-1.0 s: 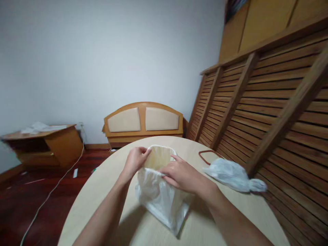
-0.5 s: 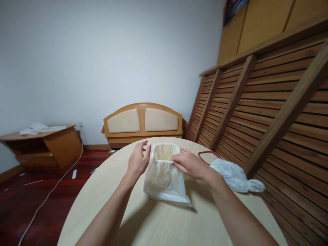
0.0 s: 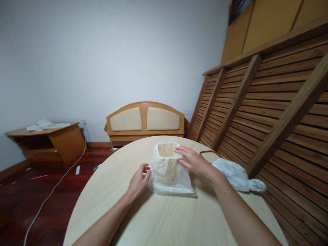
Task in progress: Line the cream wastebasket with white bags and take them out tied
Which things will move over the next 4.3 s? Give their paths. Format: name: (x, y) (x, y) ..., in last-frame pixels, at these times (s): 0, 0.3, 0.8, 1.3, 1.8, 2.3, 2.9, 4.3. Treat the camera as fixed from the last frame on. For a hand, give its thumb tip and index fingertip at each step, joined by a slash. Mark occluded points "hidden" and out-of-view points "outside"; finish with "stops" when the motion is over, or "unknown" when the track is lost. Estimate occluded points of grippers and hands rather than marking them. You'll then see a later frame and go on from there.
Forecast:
cream wastebasket: (168, 165) (168, 165) (168, 165) (168, 165) (168, 165) (168, 165) (168, 165) (176, 175)
left hand: (149, 169)/(149, 166) (149, 178)/(153, 169) (147, 174)/(149, 167) (151, 177)/(150, 166) (155, 176)/(150, 164) (154, 177)/(149, 163) (160, 169)/(161, 154) (163, 183)/(169, 182)
right hand: (179, 160)/(173, 152) (190, 165)/(191, 153) (190, 174)/(188, 162) (190, 170)/(187, 168) (191, 172)/(188, 171) (195, 168)/(192, 168) (182, 170)/(187, 154) (182, 188)/(192, 157)

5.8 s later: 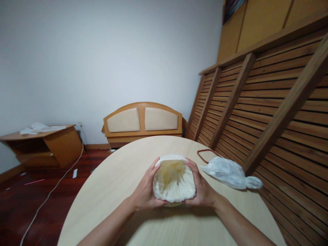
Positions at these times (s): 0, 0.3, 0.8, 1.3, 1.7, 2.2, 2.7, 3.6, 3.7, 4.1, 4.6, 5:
cream wastebasket: (174, 181) (174, 183) (172, 185) (163, 180) (163, 178) (164, 177) (164, 177) (164, 177) (164, 177) (164, 177) (164, 177) (165, 180)
white plastic liner bag: (174, 180) (174, 182) (173, 182) (165, 192) stops
brown wastebasket rim ring: (207, 157) (207, 157) (207, 157) (207, 157) (206, 156) (196, 151) (184, 145) (161, 161) (161, 161) (162, 161) (170, 151) (175, 149)
left hand: (168, 202)/(160, 165) (167, 203)/(163, 167) (166, 199)/(160, 168) (161, 181)/(150, 158) (158, 178)/(151, 157) (156, 177)/(159, 170) (155, 179)/(157, 166) (146, 171)/(145, 166) (148, 173)/(146, 169) (153, 178)/(149, 176) (152, 176)/(154, 165) (154, 178)/(157, 176)
right hand: (183, 199)/(185, 163) (181, 203)/(188, 159) (182, 210)/(189, 159) (193, 161)/(196, 159) (194, 161)/(197, 161) unknown

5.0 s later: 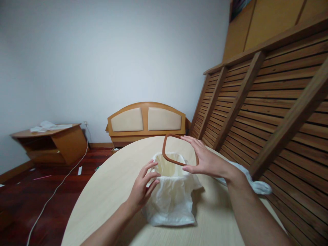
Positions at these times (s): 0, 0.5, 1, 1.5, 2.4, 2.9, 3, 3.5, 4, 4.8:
cream wastebasket: (169, 182) (172, 186) stops
white plastic liner bag: (170, 194) (174, 201) (174, 201) (174, 202) (174, 202) (174, 202) (174, 202) (174, 205) stops
brown wastebasket rim ring: (180, 150) (174, 166) (174, 168) (173, 169) stops
left hand: (157, 179)/(160, 177) (157, 185)/(159, 172) (156, 187)/(154, 162) (155, 182)/(158, 164) (157, 182)/(164, 176) (157, 182)/(166, 180) (157, 182)/(166, 180) stops
right hand: (182, 169)/(181, 138) (179, 188)/(171, 153) (179, 190)/(170, 156) (180, 191)/(170, 156) (185, 174)/(177, 161) (184, 168)/(176, 160) (184, 168)/(176, 160) (167, 196)/(164, 154) stops

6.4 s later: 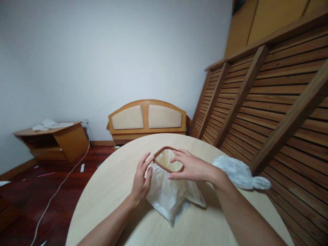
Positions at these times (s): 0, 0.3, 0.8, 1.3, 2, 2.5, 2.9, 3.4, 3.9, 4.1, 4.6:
cream wastebasket: (170, 176) (173, 164) (176, 163) (176, 162) (181, 155) (188, 146) (196, 137) (202, 142) (202, 143) stops
white plastic liner bag: (171, 191) (173, 172) (176, 172) (177, 174) (182, 167) (187, 153) (195, 142) (198, 147) (198, 147) (204, 146) (204, 146)
brown wastebasket rim ring: (170, 160) (174, 150) (177, 149) (176, 147) (183, 141) (190, 133) (198, 128) (204, 134) stops
left hand: (151, 168)/(154, 158) (170, 200)/(176, 198) (174, 197)/(177, 189) (183, 215)/(187, 206) (177, 206)/(182, 201) (170, 191)/(174, 184) (170, 191)/(174, 184) (170, 191)/(174, 184) (170, 191)/(173, 184) (168, 189)/(171, 179) (173, 186)/(174, 172)
right hand: (168, 180)/(169, 163) (169, 161)/(174, 161) (171, 158)/(176, 154) (170, 155)/(174, 155) (177, 148)/(182, 148) (186, 136)/(189, 138) (194, 133)/(197, 134) (202, 138)/(205, 140) (204, 137)/(205, 133) (190, 154)/(189, 148) (175, 189)/(173, 173)

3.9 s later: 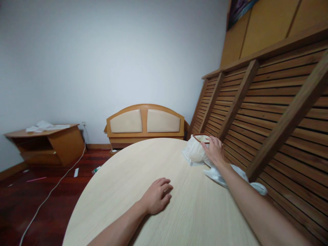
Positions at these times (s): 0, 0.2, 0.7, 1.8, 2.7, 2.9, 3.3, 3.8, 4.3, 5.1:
cream wastebasket: (201, 148) (204, 148) (204, 148) (200, 146) (175, 170) (173, 169) (171, 168) stops
white plastic liner bag: (197, 152) (203, 152) (203, 152) (196, 150) (183, 187) (182, 188) (175, 183) (173, 180) stops
brown wastebasket rim ring: (203, 141) (205, 139) (205, 139) (203, 138) (175, 158) (174, 158) (175, 163) stops
left hand: (170, 196)/(173, 189) (168, 194)/(171, 185) (173, 191)/(174, 177) (174, 186)/(174, 174) unknown
right hand: (203, 143)/(204, 139) (189, 159)/(188, 153) (175, 194)/(173, 178) (197, 143)/(198, 141) (162, 165)/(169, 149) (162, 167)/(171, 146) (163, 168)/(170, 144) (164, 162)/(171, 145) stops

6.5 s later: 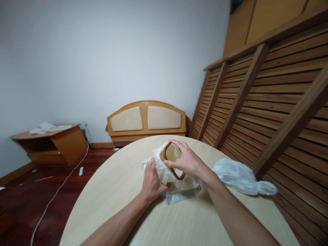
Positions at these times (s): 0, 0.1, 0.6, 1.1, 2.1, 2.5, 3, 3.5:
cream wastebasket: (169, 166) (168, 166) (159, 161) (157, 159) (153, 155) (151, 162) (154, 165) (159, 171)
white plastic liner bag: (171, 178) (171, 178) (165, 167) (161, 163) (154, 154) (153, 150) (154, 149) (162, 153)
brown wastebasket rim ring: (175, 161) (175, 161) (181, 156) (197, 171) (198, 180) stops
left hand: (167, 181)/(159, 159) (168, 181)/(159, 159) (163, 173)/(149, 154) unknown
right hand: (166, 162)/(169, 140) (166, 162)/(168, 140) (170, 156)/(175, 134) (184, 171)/(191, 156) (157, 180)/(159, 175) (168, 156)/(169, 159) (167, 150)/(170, 154) (168, 148)/(173, 151)

